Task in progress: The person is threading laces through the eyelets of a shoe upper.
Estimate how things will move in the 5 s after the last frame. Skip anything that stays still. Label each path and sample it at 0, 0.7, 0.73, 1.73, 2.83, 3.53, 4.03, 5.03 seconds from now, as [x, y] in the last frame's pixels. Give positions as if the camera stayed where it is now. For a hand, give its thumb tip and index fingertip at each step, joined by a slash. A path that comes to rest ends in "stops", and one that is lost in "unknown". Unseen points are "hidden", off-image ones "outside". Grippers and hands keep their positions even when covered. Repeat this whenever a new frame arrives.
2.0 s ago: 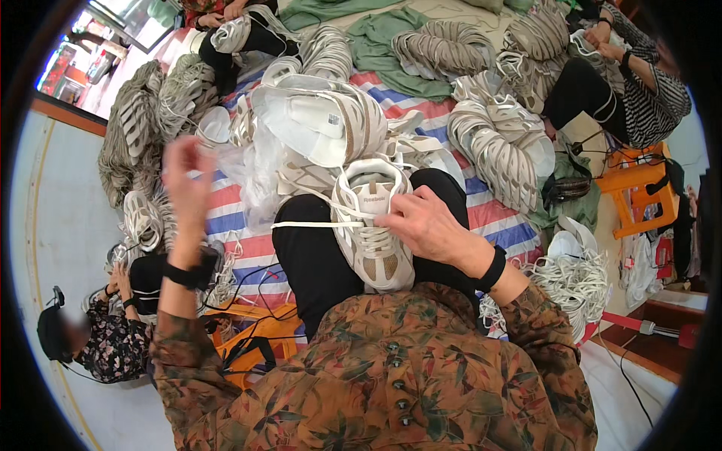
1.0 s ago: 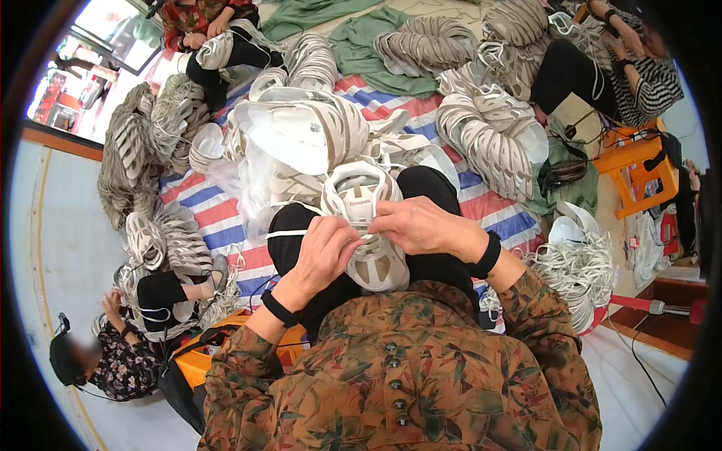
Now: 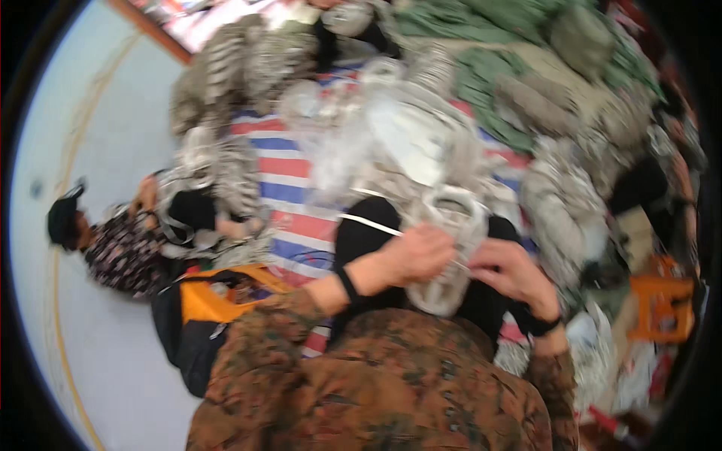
white and beige shoe upper: [449, 250] [453, 249] [453, 249] [440, 250] [435, 257] [430, 250] [438, 254] [444, 254]
white shoelace: [449, 264] [446, 258] [446, 258] [438, 249] [432, 260] [421, 250] [433, 258] [439, 259]
left hand: [439, 265]/[442, 255] [437, 243]/[441, 231] [437, 242]/[440, 231] [427, 232]/[433, 224] [440, 217]/[437, 210] [393, 255]/[374, 259] [139, 159]/[145, 152] [421, 248]/[424, 242]
right hand: [474, 274]/[473, 267] [479, 257]/[486, 259] [479, 258]/[487, 261] [470, 246]/[473, 221] [452, 228]/[461, 231] [436, 256]/[448, 248] [496, 223]/[481, 220] [496, 228]/[489, 224]

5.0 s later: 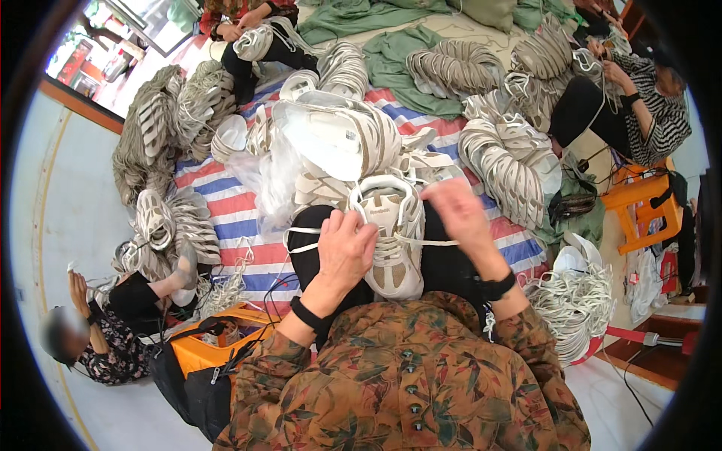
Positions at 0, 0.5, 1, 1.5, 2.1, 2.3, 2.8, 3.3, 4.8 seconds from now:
left hand: [370, 237]/[370, 231] [362, 237]/[365, 232] [378, 236]/[379, 229] [381, 233]/[381, 223] [362, 241]/[364, 232] [362, 237]/[367, 229] [372, 246]/[372, 231] [375, 243]/[372, 228] [386, 236]/[386, 227]
right hand: [433, 195]/[426, 193] [390, 216]/[392, 215] [394, 210]/[397, 210] [397, 233]/[399, 229] [626, 233]/[626, 214] [612, 258]/[609, 248] [397, 237]/[382, 220] [391, 229]/[382, 221] [401, 230]/[404, 237]

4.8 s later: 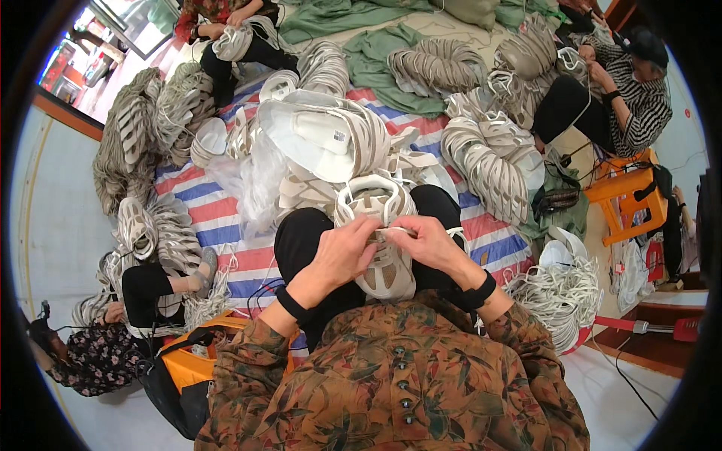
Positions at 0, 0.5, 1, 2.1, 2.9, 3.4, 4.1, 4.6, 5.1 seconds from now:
white shoelace: [382, 237] [376, 247] [375, 247] [371, 252] [362, 235] [377, 244] [379, 244] [375, 245] [372, 249]
left hand: [374, 240]/[375, 230] [393, 288]/[387, 283] [388, 284]/[383, 280] [349, 233]/[349, 231] [124, 258]/[125, 264] [141, 265]/[147, 273] [202, 248]/[201, 255] [337, 233]/[341, 234] [347, 243]/[346, 242]
right hand: [390, 233]/[392, 240] [404, 227]/[398, 224] [389, 233]/[390, 232] [376, 236]/[376, 232] [356, 287]/[359, 280] [486, 370]/[478, 364] [544, 265]/[544, 268] [468, 185]/[449, 193] [366, 218]/[360, 217]

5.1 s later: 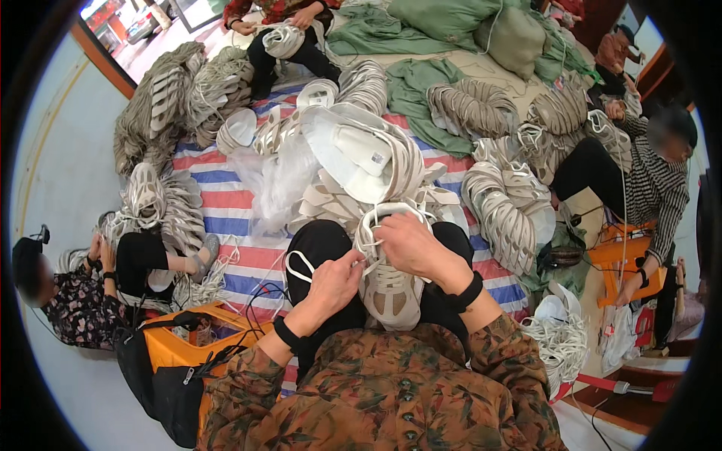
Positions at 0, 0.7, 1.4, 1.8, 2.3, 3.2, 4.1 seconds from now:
white shoelace: [386, 273] [388, 272] [379, 276] [397, 266] [402, 266] [397, 268] [385, 269]
left hand: [363, 263]/[361, 261] [364, 264]/[364, 267] [362, 266]/[355, 263] [364, 274]/[361, 265] [379, 270]/[377, 256] [384, 261]/[383, 247] [369, 252]/[363, 245]
right hand: [387, 242]/[381, 240] [387, 248]/[380, 246] [380, 261]/[381, 256] [431, 234]/[422, 238] [603, 222]/[598, 214] [609, 176]/[603, 175] [412, 228]/[411, 229]

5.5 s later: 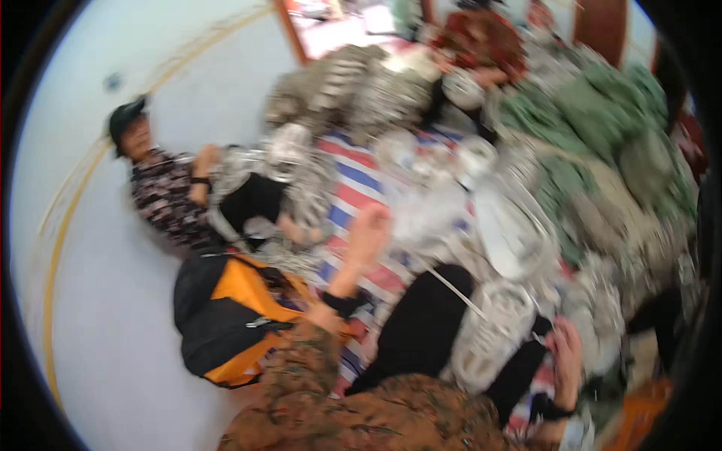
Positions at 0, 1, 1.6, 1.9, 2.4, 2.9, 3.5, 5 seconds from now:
white shoelace: [489, 335] [483, 338] [478, 336] [487, 330] [468, 330] [480, 302] [495, 329] [483, 334]
left hand: [382, 224]/[384, 215] [488, 328]/[503, 322] [485, 324]/[497, 317] [484, 264]/[491, 264] [344, 81]/[338, 80] [367, 96]/[363, 104] [321, 201]/[325, 193] [480, 316]/[471, 316]
right hand: [557, 331]/[555, 319] [502, 338]/[505, 341] [494, 336]/[513, 301] [510, 330]/[518, 309] [513, 325]/[522, 308] [477, 328]/[479, 307] [626, 354]/[622, 348] [494, 322]/[486, 312]

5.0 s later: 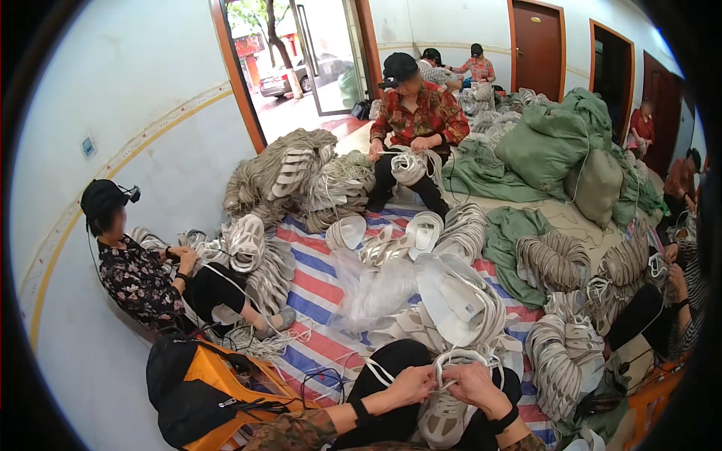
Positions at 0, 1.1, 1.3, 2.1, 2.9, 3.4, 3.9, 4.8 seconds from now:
white shoelace: [444, 397] [451, 395] [455, 396] [459, 394] [457, 392] [452, 399] [454, 389] [449, 385]
left hand: [438, 382]/[429, 383] [430, 389]/[431, 381] [444, 386]/[458, 372] [446, 387]/[448, 368] [353, 306]/[342, 288] [460, 383]/[471, 375] [410, 299]/[408, 298] [348, 256]/[357, 258]
right hand: [451, 385]/[441, 378] [565, 383]/[562, 384] [511, 387]/[503, 391] [488, 388]/[482, 389] [478, 394]/[475, 397] [470, 387]/[469, 396] [475, 388]/[481, 366] [461, 382]/[464, 383]

